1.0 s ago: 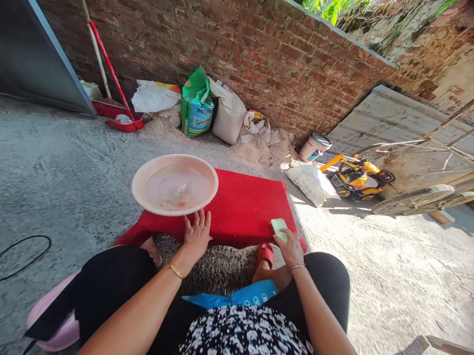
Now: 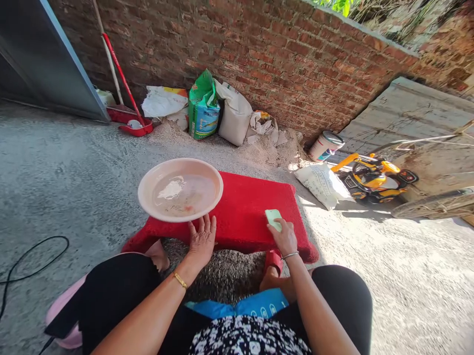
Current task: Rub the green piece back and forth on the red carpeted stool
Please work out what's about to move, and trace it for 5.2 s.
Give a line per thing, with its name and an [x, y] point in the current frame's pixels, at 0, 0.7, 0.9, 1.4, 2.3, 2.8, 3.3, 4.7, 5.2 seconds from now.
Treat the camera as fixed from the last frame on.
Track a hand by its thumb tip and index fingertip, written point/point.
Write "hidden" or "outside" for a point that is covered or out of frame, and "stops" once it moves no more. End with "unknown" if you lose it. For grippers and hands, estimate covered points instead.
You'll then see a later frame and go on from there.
light green scrub brush: [274, 219] [274, 214] [235, 210] [283, 214] [251, 214] [271, 215] [253, 227] [232, 206] [293, 212]
left hand: [213, 238]/[214, 218] [211, 236]/[213, 218] [213, 237]/[214, 218] [211, 235]/[213, 218] outside outside/[244, 281] [216, 275]/[224, 226] unknown
right hand: [270, 226]/[274, 222] [269, 220]/[274, 216] [233, 218]/[237, 211] [275, 219]/[281, 215] [248, 223]/[251, 216] [267, 221]/[271, 216] [252, 239]/[252, 230] [231, 216]/[233, 207] [296, 222]/[294, 216]

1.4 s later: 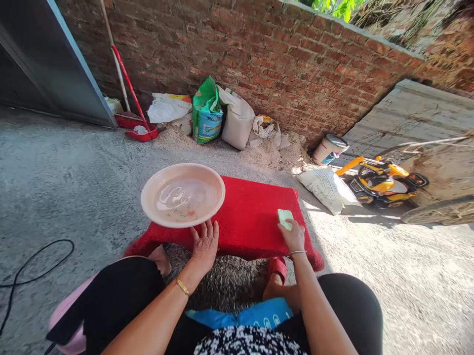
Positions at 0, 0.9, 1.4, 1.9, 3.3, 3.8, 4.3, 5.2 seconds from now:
light green scrub brush: [286, 219] [253, 219] [274, 220] [255, 233] [234, 211] [297, 217] [288, 229] [299, 198]
left hand: [213, 241]/[215, 223] outside outside/[245, 293] [217, 285]/[225, 232] unknown
right hand: [278, 225]/[284, 221] [250, 228]/[253, 221] [269, 226]/[274, 221] [255, 245]/[255, 236] [233, 221]/[235, 212] [299, 228]/[298, 222] [297, 235]/[291, 226] [287, 241]/[288, 235]

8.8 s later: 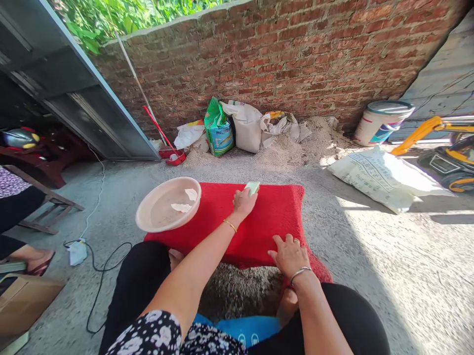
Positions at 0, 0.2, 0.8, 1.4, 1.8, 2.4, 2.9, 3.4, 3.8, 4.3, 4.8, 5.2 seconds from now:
light green scrub brush: [252, 188] [220, 196] [263, 200] [294, 217] [228, 201] [293, 237] [209, 208] [213, 206] [285, 243] [220, 221] [263, 242] [245, 249]
left hand: [255, 194]/[250, 190] [228, 199]/[221, 195] [267, 208]/[261, 202] [296, 229]/[290, 218] [234, 207]/[226, 200] [302, 252]/[296, 232] [215, 216]/[207, 208] [220, 211]/[212, 208] [297, 257]/[291, 234] [226, 232]/[218, 221] [263, 259]/[259, 242] [246, 266]/[242, 250]
right hand: [271, 251]/[275, 240] [288, 242]/[295, 233] [293, 229]/[294, 224] [303, 222]/[301, 222] [297, 222]/[294, 222] [298, 222]/[296, 222] [288, 226]/[286, 225] [285, 227]/[283, 226] [282, 229]/[281, 227] [287, 231]/[285, 228] [288, 231]/[285, 229] [293, 232]/[289, 230]

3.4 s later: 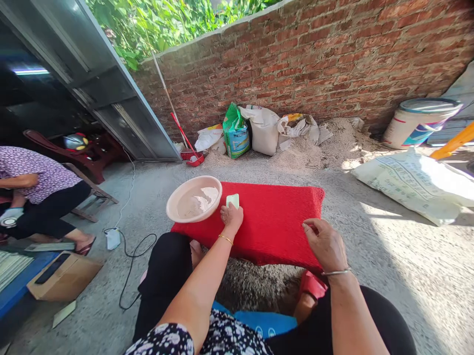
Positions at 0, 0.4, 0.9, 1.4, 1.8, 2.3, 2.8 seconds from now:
light green scrub brush: [233, 202] [304, 241] [239, 217] [281, 239] [263, 244] [234, 234] [263, 257]
left hand: [239, 207]/[231, 204] [317, 256]/[310, 233] [245, 227]/[237, 217] [281, 255]/[277, 238] [264, 260]/[260, 245] [234, 247]/[232, 236] [262, 275]/[261, 257]

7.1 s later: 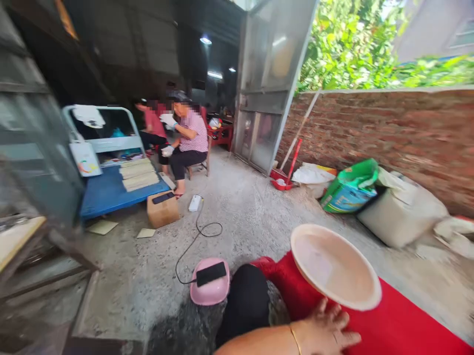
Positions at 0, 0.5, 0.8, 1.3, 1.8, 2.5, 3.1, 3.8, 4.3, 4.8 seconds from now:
light green scrub brush: hidden outside outside [376, 310] outside outside outside outside outside outside
left hand: outside/[360, 337] outside/[359, 331] outside/[358, 329] [342, 352]/[358, 328] [338, 342]/[355, 325] [327, 326]/[337, 311] outside/[369, 337] outside/[370, 337] stops

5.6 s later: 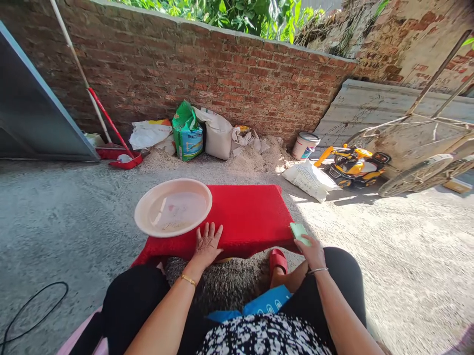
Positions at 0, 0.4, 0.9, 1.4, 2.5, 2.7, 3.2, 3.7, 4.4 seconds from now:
light green scrub brush: [300, 233] [249, 224] [239, 220] [229, 217] [249, 208] [279, 208] [230, 205] [248, 205] [275, 206]
right hand: [294, 238]/[298, 235] [250, 235]/[251, 227] unknown

